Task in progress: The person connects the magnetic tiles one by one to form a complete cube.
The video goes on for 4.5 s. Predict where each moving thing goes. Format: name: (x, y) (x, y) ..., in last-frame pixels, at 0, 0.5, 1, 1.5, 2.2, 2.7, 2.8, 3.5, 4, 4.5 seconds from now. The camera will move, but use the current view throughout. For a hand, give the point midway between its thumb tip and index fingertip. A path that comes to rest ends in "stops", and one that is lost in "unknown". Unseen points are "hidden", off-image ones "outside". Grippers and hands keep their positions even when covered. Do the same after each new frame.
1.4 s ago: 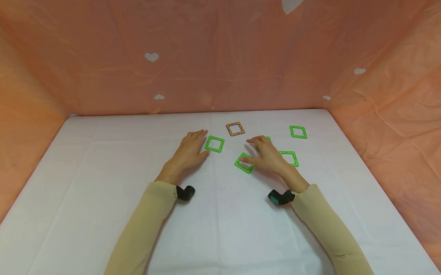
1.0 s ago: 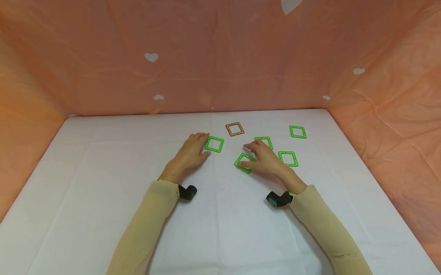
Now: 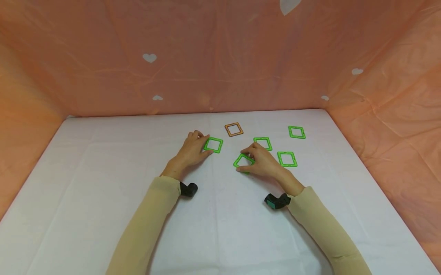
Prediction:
green square magnetic tile: (214, 145) (214, 148) (214, 153) (213, 155) stops
green square magnetic tile: (243, 162) (242, 160) (237, 156) (228, 153) (224, 150) (224, 151) (224, 150) (224, 149) (223, 148) (220, 146)
left hand: (208, 143) (208, 147) (208, 154) (207, 157) (207, 157) (207, 157) (207, 157) (205, 158) (205, 160) (203, 162)
right hand: (236, 162) (235, 160) (231, 154) (223, 149) (221, 147) (221, 148) (221, 147) stops

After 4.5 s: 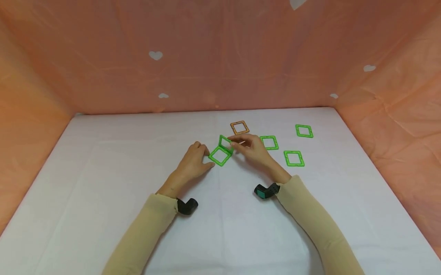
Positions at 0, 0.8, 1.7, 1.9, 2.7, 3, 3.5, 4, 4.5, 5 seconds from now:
orange and blue square magnetic tile: (240, 128) (240, 128) (240, 128) (240, 128) (240, 128) (239, 128) (239, 129) (241, 133) (241, 141) (238, 147)
left hand: (209, 160) (212, 163) (215, 148) stops
right hand: (228, 142) (227, 138) (227, 136) (227, 136) (236, 126) (236, 126) (236, 128) (238, 134) (237, 140) (234, 147)

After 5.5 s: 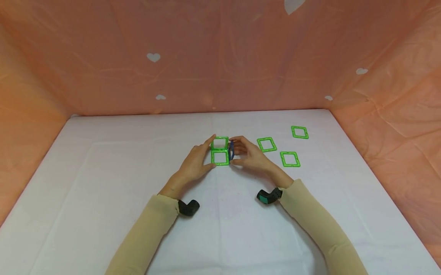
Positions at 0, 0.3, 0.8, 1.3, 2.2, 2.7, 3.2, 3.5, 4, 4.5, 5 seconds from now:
green square magnetic tile: (220, 144) (220, 144) (219, 144) (217, 146) (213, 153) stops
orange and blue square magnetic tile: (232, 150) (231, 151) (230, 151) (228, 151) (220, 145) stops
green square magnetic tile: (267, 144) (267, 144) (267, 144) (267, 144) (267, 144) (267, 144) (267, 144) (267, 144) (266, 143) (264, 144) (256, 141)
right hand: (227, 151) (227, 151) (226, 151) (225, 148) (225, 142) (225, 141) (244, 138) (256, 138) (263, 141) (261, 143) (252, 139)

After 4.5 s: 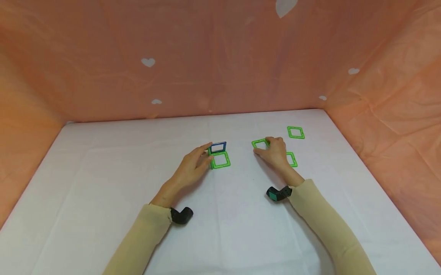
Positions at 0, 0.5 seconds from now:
right hand: (258, 144) (249, 141)

